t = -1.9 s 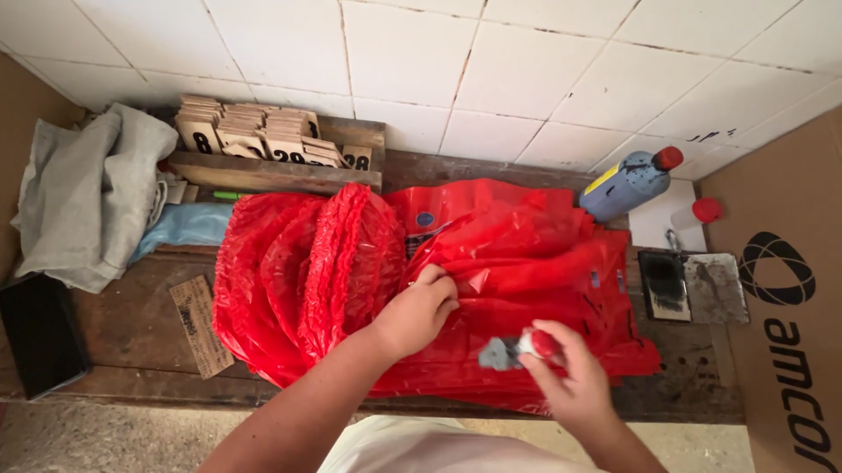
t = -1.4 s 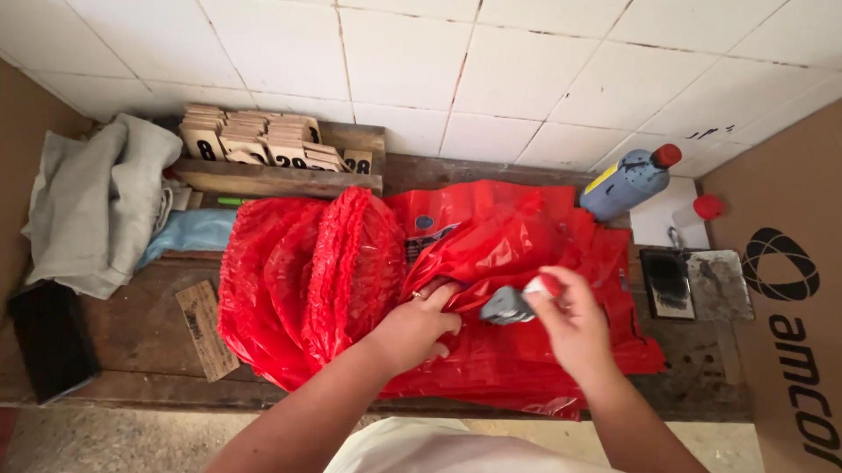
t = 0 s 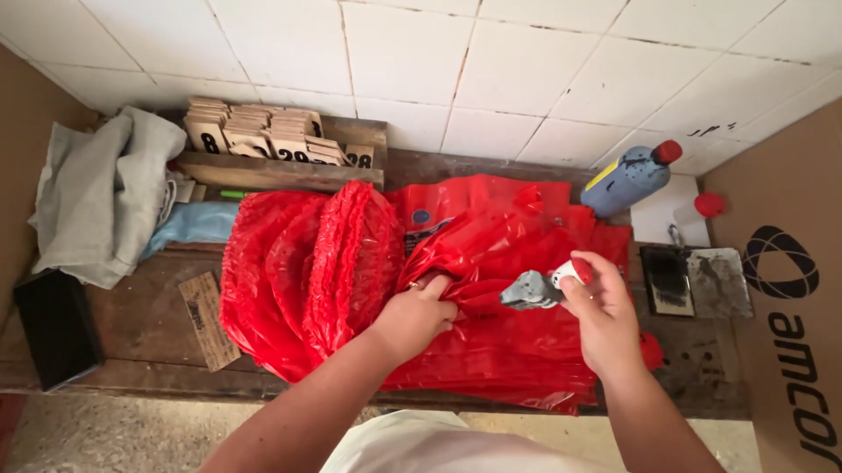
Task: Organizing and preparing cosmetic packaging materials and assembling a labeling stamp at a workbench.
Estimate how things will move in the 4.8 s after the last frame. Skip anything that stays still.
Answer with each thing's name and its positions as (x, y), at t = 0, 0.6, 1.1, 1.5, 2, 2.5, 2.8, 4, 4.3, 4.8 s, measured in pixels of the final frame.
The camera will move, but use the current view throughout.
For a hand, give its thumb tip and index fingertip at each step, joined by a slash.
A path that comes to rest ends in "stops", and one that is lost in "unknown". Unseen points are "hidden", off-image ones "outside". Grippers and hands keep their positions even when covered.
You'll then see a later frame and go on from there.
grey date stamp with red and white knob: (545, 285) (493, 322) (545, 285) (508, 330) (534, 281) (541, 334) (493, 319) (692, 259) (693, 259) (594, 313)
left hand: (452, 325)/(449, 318) (448, 314)/(448, 303) (451, 332)/(449, 324) (437, 296)/(436, 298) (442, 344)/(451, 325) (448, 298)/(443, 294) (449, 308)/(442, 298) (446, 304)/(445, 301) (461, 341)/(464, 299) (447, 343)/(457, 327)
right hand: (568, 278)/(579, 253) (489, 332)/(503, 303) (562, 282)/(576, 252) (507, 343)/(522, 314) (546, 277)/(558, 249) (561, 341)/(574, 308) (493, 326)/(506, 304) (701, 264)/(718, 244) (707, 260)/(729, 242) (634, 301)/(614, 286)

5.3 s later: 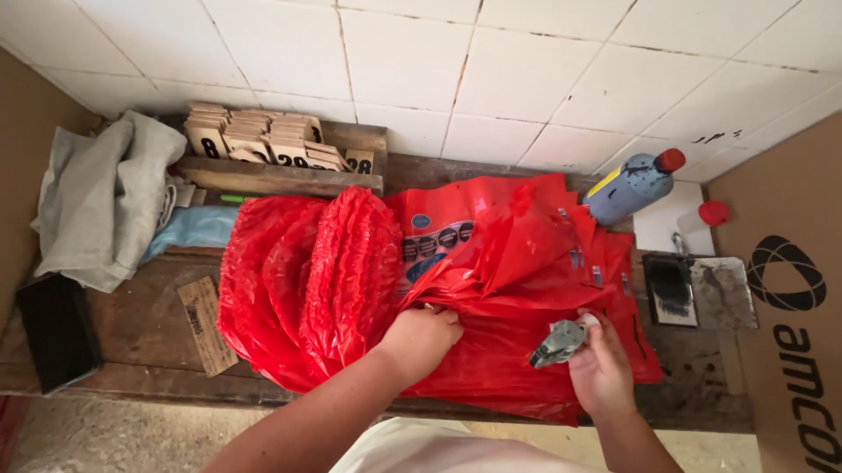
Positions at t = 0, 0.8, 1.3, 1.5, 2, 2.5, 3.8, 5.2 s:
grey date stamp with red and white knob: (563, 339) (502, 321) (531, 302) (535, 301) (546, 301) (564, 319) (525, 351) (493, 322)
left hand: (438, 337)/(449, 340) (450, 304)/(447, 306) (456, 315)/(451, 310) (456, 318)/(453, 309) (455, 351)/(459, 337) (453, 331)/(459, 329) (454, 311)/(448, 308) (450, 329)/(454, 325)
right hand: (598, 327)/(587, 312) (503, 332)/(516, 305) (561, 284)/(558, 266) (569, 283)/(557, 266) (583, 289)/(570, 272) (605, 305)/(592, 288) (540, 351)/(550, 311) (491, 331)/(505, 307)

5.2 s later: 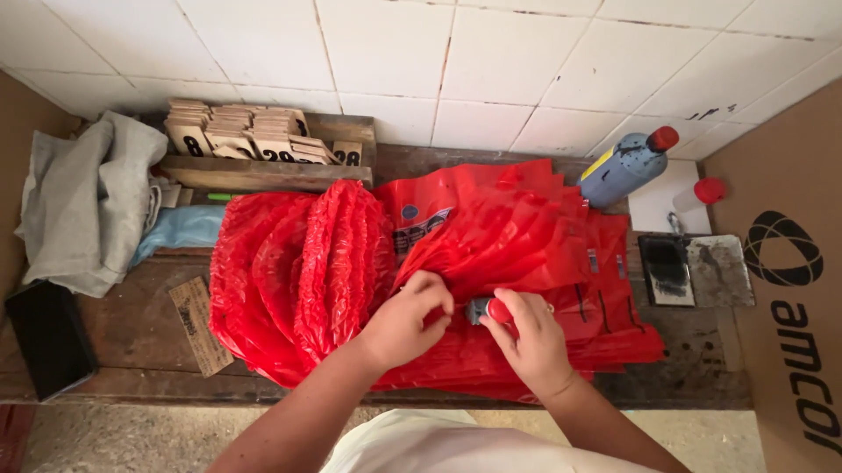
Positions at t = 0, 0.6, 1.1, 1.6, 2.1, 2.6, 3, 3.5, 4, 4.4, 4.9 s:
grey date stamp with red and white knob: (487, 310) (540, 317) (499, 282) (562, 310) (488, 306) (617, 256) (711, 251) (693, 245) (616, 292) (501, 302) (541, 283)
left hand: (445, 320)/(448, 315) (442, 300)/(440, 299) (440, 350)/(448, 324) (444, 316)/(447, 322) (443, 312)/(447, 299) (452, 345)/(464, 323) (442, 334)/(451, 332) (463, 329)/(464, 318) (457, 300)/(453, 301) (444, 305)/(440, 292) (450, 334)/(453, 323)
right hand: (486, 320)/(498, 295) (565, 318)/(576, 285) (499, 274)/(510, 242) (595, 303)/(602, 277) (488, 314)/(498, 289) (637, 261)/(655, 230) (727, 254)/(747, 231) (704, 248)/(720, 227) (657, 282)/(665, 257) (502, 315)/(514, 282) (563, 284)/(576, 250)

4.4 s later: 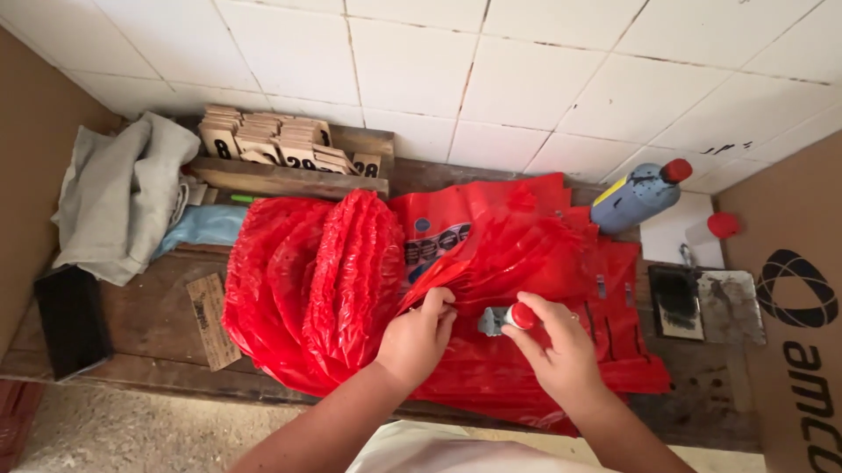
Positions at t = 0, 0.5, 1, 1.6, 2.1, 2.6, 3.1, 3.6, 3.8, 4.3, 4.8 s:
grey date stamp with red and white knob: (507, 318) (548, 302) (509, 344) (559, 306) (490, 332) (547, 312) (533, 344) (492, 322) (512, 309) (541, 327) (498, 344)
left hand: (450, 317)/(447, 303) (453, 346)/(457, 335) (453, 313)/(451, 313) (456, 338)/(453, 331) (449, 315)/(447, 312) (452, 352)/(450, 341) (447, 321)/(446, 318) (449, 316)/(448, 311) (451, 337)/(455, 336) (460, 330)/(459, 320) (445, 319)/(444, 319)
right hand: (507, 331)/(521, 299) (570, 305)/(586, 273) (512, 357)/(527, 327) (584, 300)/(598, 273) (486, 341)/(500, 313) (571, 308)/(581, 275) (550, 352)/(561, 318) (489, 322)/(504, 290) (519, 304)/(532, 271) (562, 326)/(582, 295) (499, 352)/(513, 329)

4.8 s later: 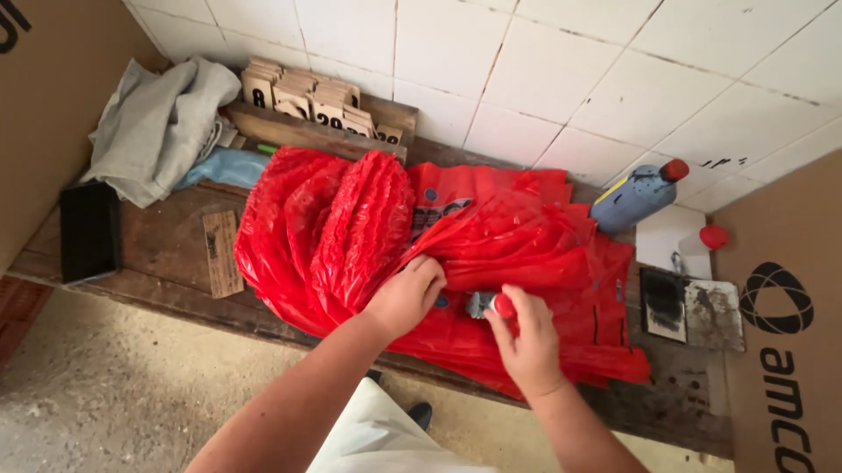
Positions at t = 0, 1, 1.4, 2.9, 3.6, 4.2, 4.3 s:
grey date stamp with red and white knob: (489, 305) (721, 292) (693, 283) (546, 333) (669, 280) (691, 283) (693, 279)
left hand: (441, 281)/(440, 282) (457, 317)/(455, 315) (458, 293)/(459, 291) (467, 287)/(465, 289) (462, 293)/(463, 290) (457, 303)/(466, 286) (473, 317)/(468, 284)
right hand: (489, 313)/(505, 292) (738, 296)/(763, 279) (703, 285)/(721, 269) (561, 342)/(582, 310) (701, 289)/(727, 271) (701, 288)/(719, 271) (704, 280)/(723, 266)

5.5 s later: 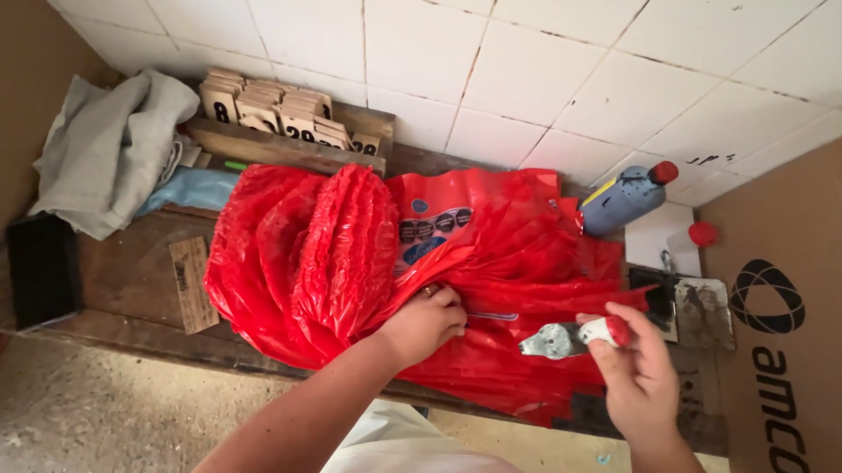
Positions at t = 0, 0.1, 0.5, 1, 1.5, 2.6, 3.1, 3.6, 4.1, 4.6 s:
grey date stamp with red and white knob: (570, 338) (547, 342) (493, 324) (556, 316) (493, 319) (533, 300) (492, 328) (558, 308) (490, 322) (500, 306)
left hand: (464, 327)/(459, 326) (464, 315)/(466, 313) (466, 315)/(468, 314) (453, 331)/(445, 335) (463, 338)/(468, 331) (448, 346)/(449, 336) (459, 329)/(464, 326) (452, 327)/(447, 327) (451, 315)/(454, 307) (442, 363)/(448, 337)
right hand: (596, 343)/(606, 308) (565, 350)/(578, 314) (492, 333)/(510, 304) (587, 314)/(598, 291) (488, 320)/(505, 291) (549, 296)/(564, 269) (490, 334)/(507, 310) (585, 308)/(595, 282) (488, 326)/(504, 302) (498, 300)/(513, 270)

